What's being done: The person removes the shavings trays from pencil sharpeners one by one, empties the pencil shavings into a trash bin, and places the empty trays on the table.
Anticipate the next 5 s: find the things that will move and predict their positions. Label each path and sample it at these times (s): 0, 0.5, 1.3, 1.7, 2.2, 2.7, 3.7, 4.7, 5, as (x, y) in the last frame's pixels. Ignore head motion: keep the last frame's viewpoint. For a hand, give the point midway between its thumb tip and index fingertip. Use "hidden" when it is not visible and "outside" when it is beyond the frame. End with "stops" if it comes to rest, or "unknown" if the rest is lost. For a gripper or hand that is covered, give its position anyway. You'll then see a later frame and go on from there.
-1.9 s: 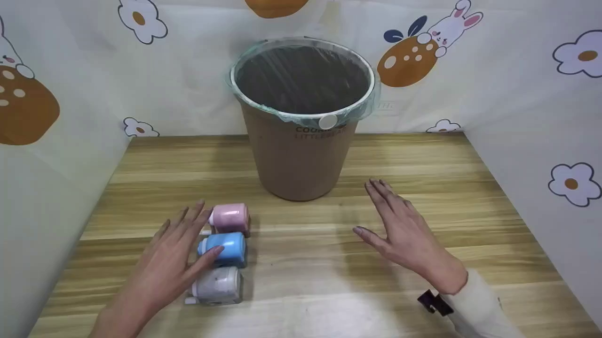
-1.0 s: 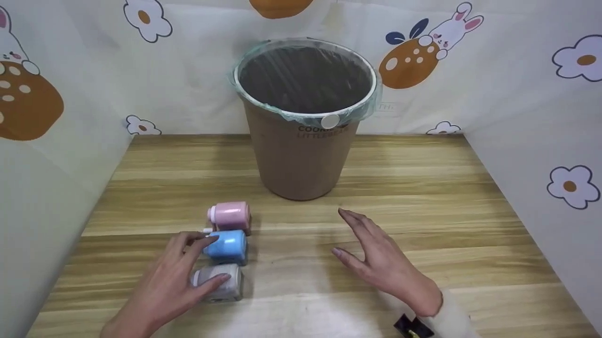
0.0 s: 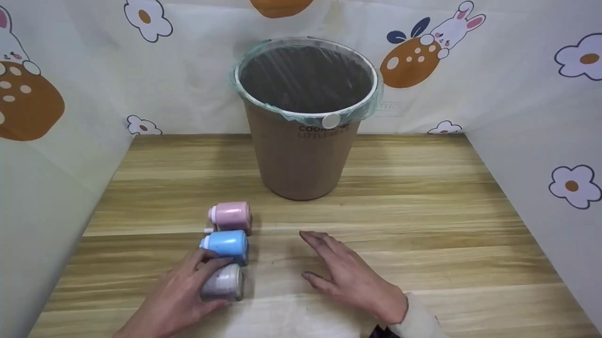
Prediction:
gray-white pencil sharpener: (220, 283) (221, 282) (229, 268) (236, 262) (241, 259) (242, 257) (240, 258) (242, 262) (243, 263)
left hand: (227, 284) (227, 281) (236, 269) (240, 263) (246, 258) (247, 257) (247, 260) stops
right hand: (298, 256) (288, 261) (272, 269) (264, 269) (256, 268) (253, 262) (254, 262) (261, 269) (265, 268)

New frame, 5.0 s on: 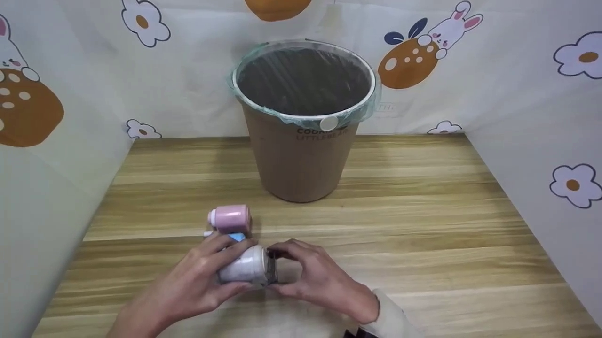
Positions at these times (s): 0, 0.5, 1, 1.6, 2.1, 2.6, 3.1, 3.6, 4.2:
gray-white pencil sharpener: (242, 267) (236, 264) (233, 268) (226, 277) (221, 286) stops
smoky gray transparent shavings tray: (270, 269) (281, 260) (294, 251) (316, 238) (335, 219) (354, 193) (376, 159) (384, 124) (375, 87)
left hand: (250, 266) (244, 264) (242, 269) (236, 279) (230, 287) stops
right hand: (265, 272) (288, 264) (301, 256) (323, 242) (342, 224) (363, 197) (385, 164) (396, 129) (387, 89)

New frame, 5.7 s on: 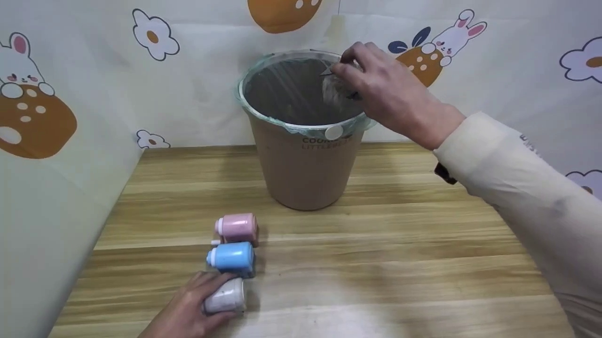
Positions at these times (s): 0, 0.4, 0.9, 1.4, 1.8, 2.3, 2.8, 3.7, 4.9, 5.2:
smoky gray transparent shavings tray: (339, 84) (340, 75) (340, 78) (341, 79) (344, 80) (354, 85) (358, 93) (370, 104) (360, 178) (352, 199)
right hand: (341, 76) (336, 82) (335, 89) (339, 87) (342, 88) (348, 85) (361, 94) (377, 108) (368, 181) (359, 203)

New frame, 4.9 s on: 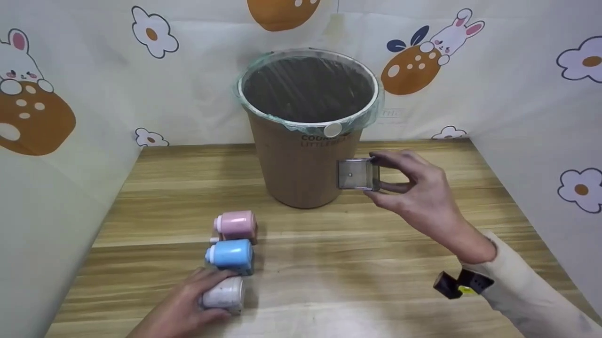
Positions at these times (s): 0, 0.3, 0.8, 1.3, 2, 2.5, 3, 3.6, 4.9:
smoky gray transparent shavings tray: (358, 175) (350, 197) (339, 228) (327, 257) (329, 282) (326, 291) stops
left hand: (232, 297) (232, 297) (232, 295) (234, 294) (233, 294) (233, 295) (233, 295) (228, 291) (230, 256)
right hand: (366, 178) (358, 200) (346, 232) (333, 262) (333, 288) (330, 297) (328, 298) (330, 293) (302, 269)

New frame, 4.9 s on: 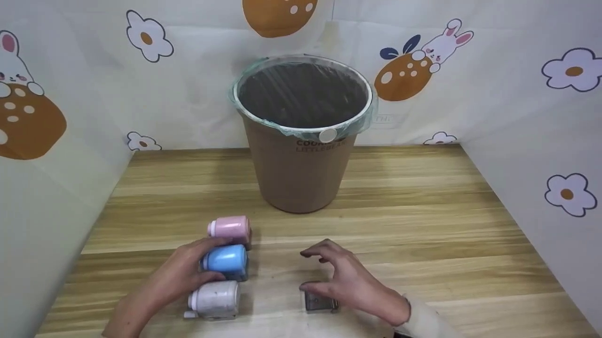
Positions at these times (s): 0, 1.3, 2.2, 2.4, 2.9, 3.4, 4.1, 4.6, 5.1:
blue pencil sharpener: (225, 261) (248, 251) (263, 254) (264, 255) (262, 257) (266, 259) (248, 258) (244, 258) (230, 257)
blue-tinted transparent shavings tray: hidden hidden hidden hidden hidden hidden (300, 253) (305, 254) (314, 252)
left hand: (224, 262) (247, 251) (260, 255) (262, 258) (260, 258) (264, 260) (246, 259) (242, 259) (231, 258)
right hand: (297, 274) (282, 262) (272, 260) (272, 262) (273, 264) (278, 264) (305, 253) (310, 255) (320, 252)

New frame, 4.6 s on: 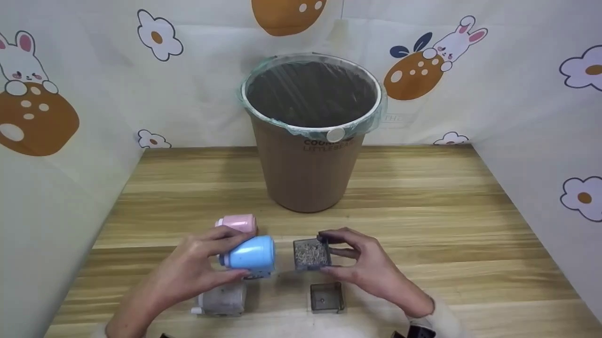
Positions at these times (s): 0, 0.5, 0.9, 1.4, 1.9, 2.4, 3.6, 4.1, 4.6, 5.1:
blue pencil sharpener: (250, 256) (236, 255) (232, 256) (229, 259) stops
blue-tinted transparent shavings tray: (311, 253) (320, 252) (331, 241) (343, 229) (356, 216) (369, 195) (378, 154) (378, 133) (376, 119) (362, 103)
left hand: (248, 258) (238, 256) (232, 257) (229, 261) (228, 261) stops
right hand: (316, 255) (327, 252) (336, 244) (348, 232) (362, 220) (375, 199) (386, 157) (386, 137) (384, 123) (371, 106)

